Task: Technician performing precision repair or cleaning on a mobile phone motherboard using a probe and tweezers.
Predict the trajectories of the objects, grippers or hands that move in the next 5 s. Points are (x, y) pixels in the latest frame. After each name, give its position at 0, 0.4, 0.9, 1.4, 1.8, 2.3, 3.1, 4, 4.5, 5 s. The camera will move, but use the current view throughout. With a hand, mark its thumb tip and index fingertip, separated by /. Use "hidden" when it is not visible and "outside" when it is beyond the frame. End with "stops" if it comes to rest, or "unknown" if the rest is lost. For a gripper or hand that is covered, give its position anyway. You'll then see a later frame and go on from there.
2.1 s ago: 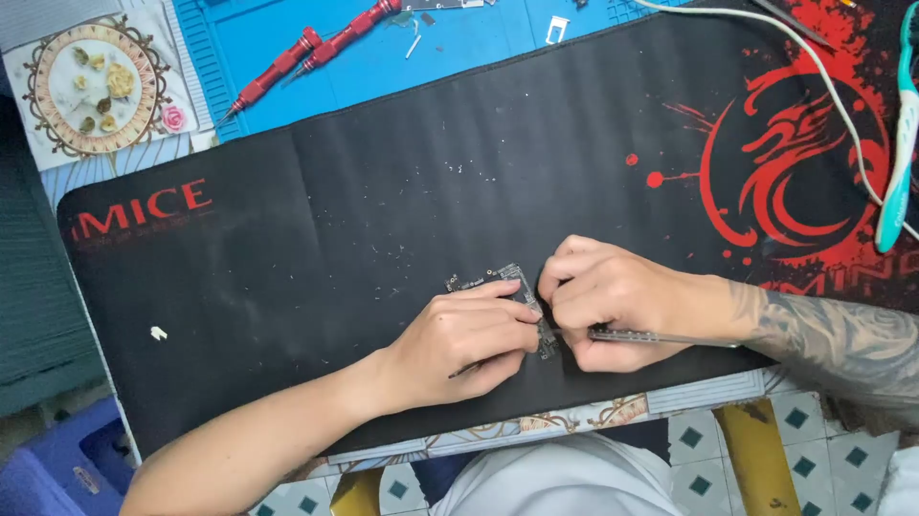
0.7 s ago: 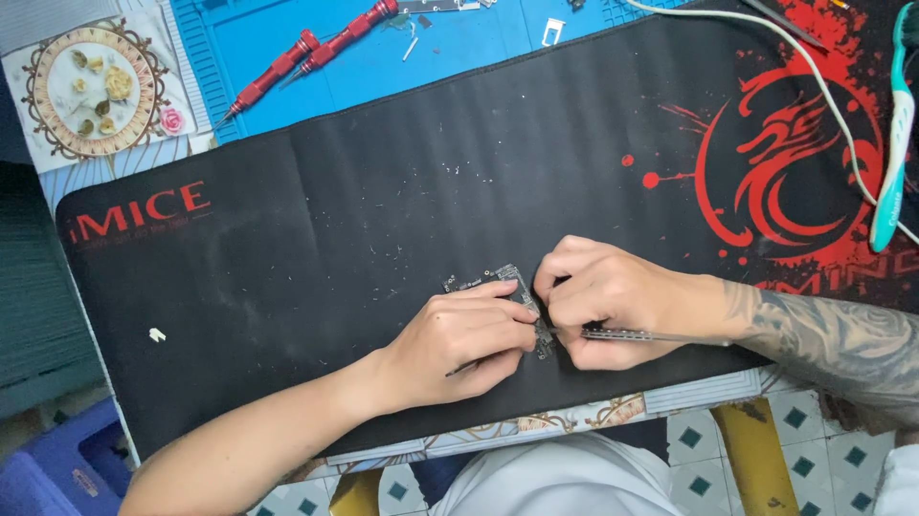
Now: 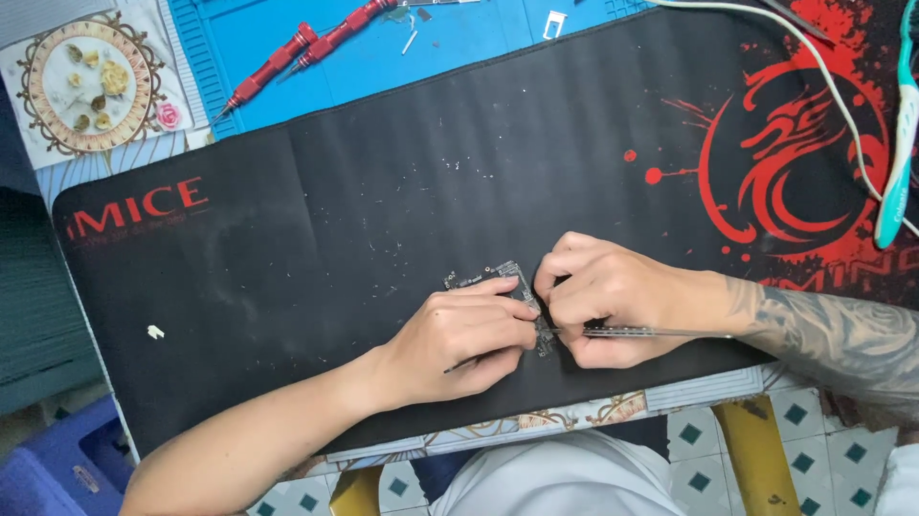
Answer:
silver perforated tweezers: (642, 331) (642, 332) (640, 329) (644, 336) (644, 336) (641, 330) (644, 337) (644, 342) (622, 315) (611, 298)
thin black probe tool: (461, 364) (461, 365) (462, 364) (462, 363) (464, 363) (464, 364) (464, 364) (464, 365) (419, 289) (445, 317)
left hand: (520, 339)/(535, 345) (521, 340)/(536, 347) (520, 339)/(533, 349) (520, 337)/(533, 348) (522, 339)/(534, 347) (519, 340)/(534, 347) (521, 339)/(533, 350) (521, 342)/(533, 350) (475, 275)/(478, 277) (497, 307)/(502, 299)
right hand: (556, 336)/(589, 347) (558, 338)/(591, 348) (555, 331)/(589, 345) (557, 338)/(593, 348) (556, 342)/(592, 349) (558, 331)/(587, 345) (559, 334)/(593, 349) (557, 340)/(591, 352) (543, 318)/(538, 307) (550, 289)/(553, 293)

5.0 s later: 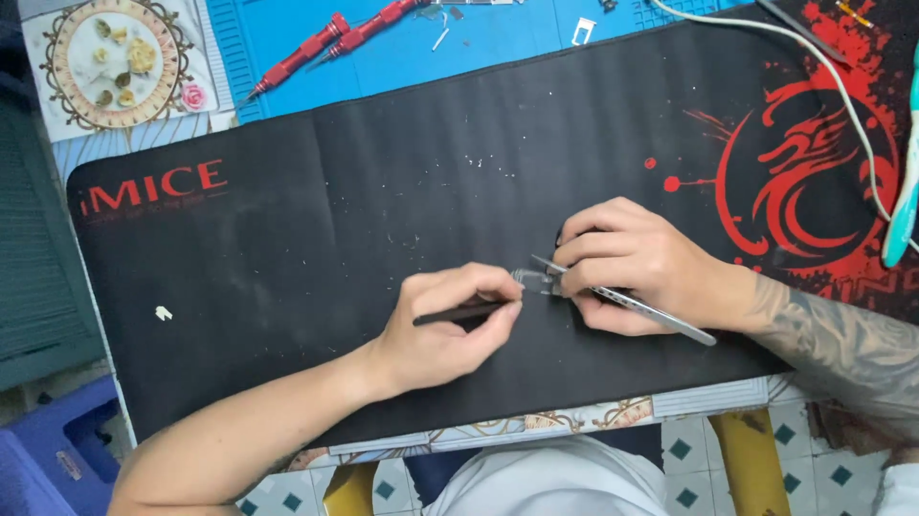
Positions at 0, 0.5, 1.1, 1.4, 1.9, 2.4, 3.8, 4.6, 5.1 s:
silver perforated tweezers: (626, 301) (623, 275) (642, 273) (636, 274) (660, 294) (654, 301) (602, 262) (653, 304) (650, 311)
thin black probe tool: (462, 311) (456, 306) (458, 337) (453, 344) (461, 342) (463, 338) (466, 369) (450, 337) (454, 345)
left hand: (513, 304)/(521, 295) (498, 287)/(515, 299) (513, 311)/(537, 308) (513, 315)/(534, 311) (521, 311)/(542, 307) (520, 305)/(544, 301) (521, 338)/(533, 339) (515, 308)/(533, 308) (515, 317)/(536, 317)
right hand: (567, 289)/(569, 294) (575, 266)/(557, 263) (577, 267)/(575, 263) (576, 259)/(569, 263) (572, 281)/(587, 296) (571, 287)/(590, 304) (559, 257)/(549, 246) (578, 295)/(586, 306) (577, 300)/(588, 317)

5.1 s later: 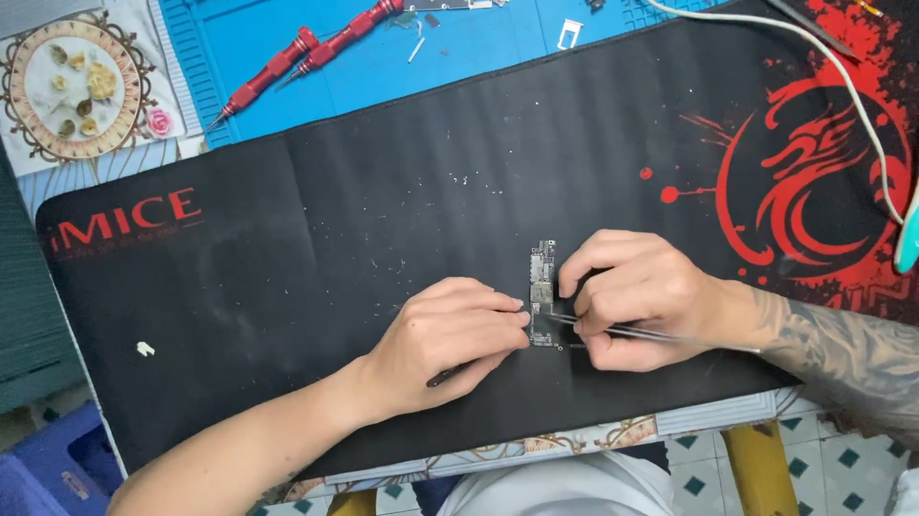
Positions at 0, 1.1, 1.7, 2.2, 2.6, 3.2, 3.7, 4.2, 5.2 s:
silver perforated tweezers: (653, 334) (643, 346) (647, 335) (646, 335) (646, 331) (636, 369) (647, 336) (642, 349) (656, 340)
right hand: (575, 323)/(587, 340) (559, 330)/(592, 345) (564, 322)/(591, 341) (567, 324)/(584, 342) (562, 320)/(585, 342) (551, 327)/(585, 345) (554, 320)/(586, 339) (550, 332)/(588, 347) (564, 326)/(595, 335)

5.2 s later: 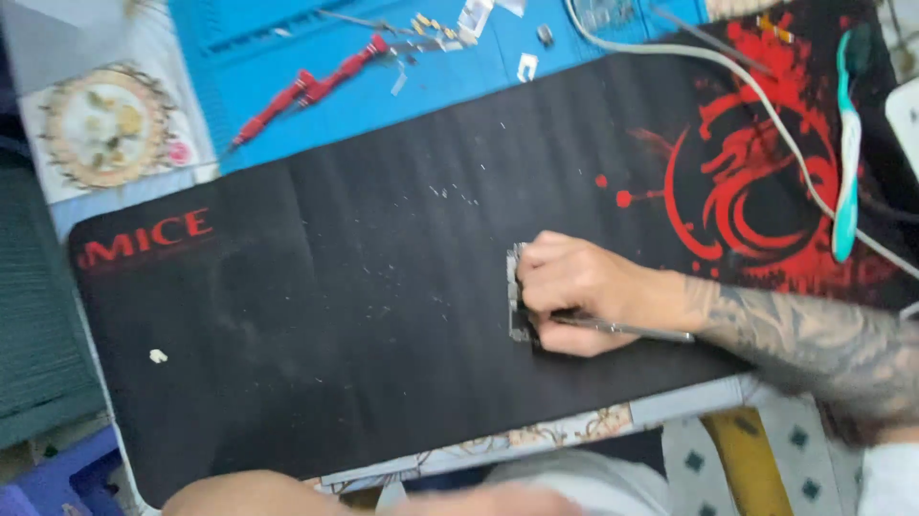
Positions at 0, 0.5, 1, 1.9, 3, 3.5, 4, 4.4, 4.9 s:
silver perforated tweezers: (610, 327) (603, 330) (609, 306) (619, 261) (618, 268) (618, 269) (616, 273) (621, 253) (610, 266)
right hand: (530, 319)/(558, 326) (537, 333)/(560, 337) (537, 323)/(560, 330) (542, 269)/(563, 278) (542, 272)/(569, 283) (542, 272)/(568, 288) (542, 280)/(566, 292) (542, 261)/(563, 273) (537, 274)/(556, 283)

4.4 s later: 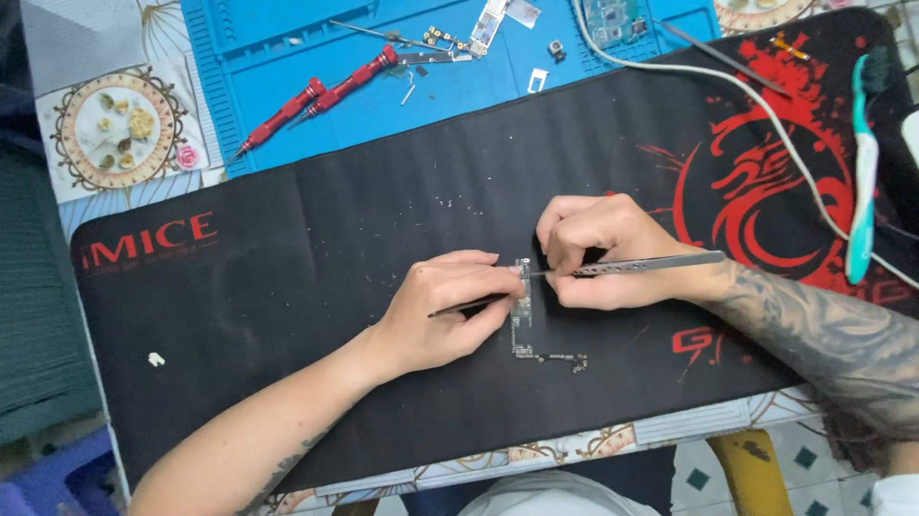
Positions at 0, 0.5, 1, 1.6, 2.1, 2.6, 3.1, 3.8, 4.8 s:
silver perforated tweezers: (629, 265) (618, 279) (615, 285) (617, 284) (620, 274) (619, 281) stops
thin black probe tool: (468, 304) (460, 290) stops
left hand: (507, 293)/(526, 291) (503, 283)/(517, 282) (503, 285)/(517, 286) (502, 284)/(516, 285) (502, 276)/(517, 267) (501, 278)/(516, 272) stops
right hand: (547, 271)/(569, 284) (542, 284)/(561, 294) (538, 288)/(561, 297) (539, 287)/(563, 300) (542, 273)/(559, 286) stops

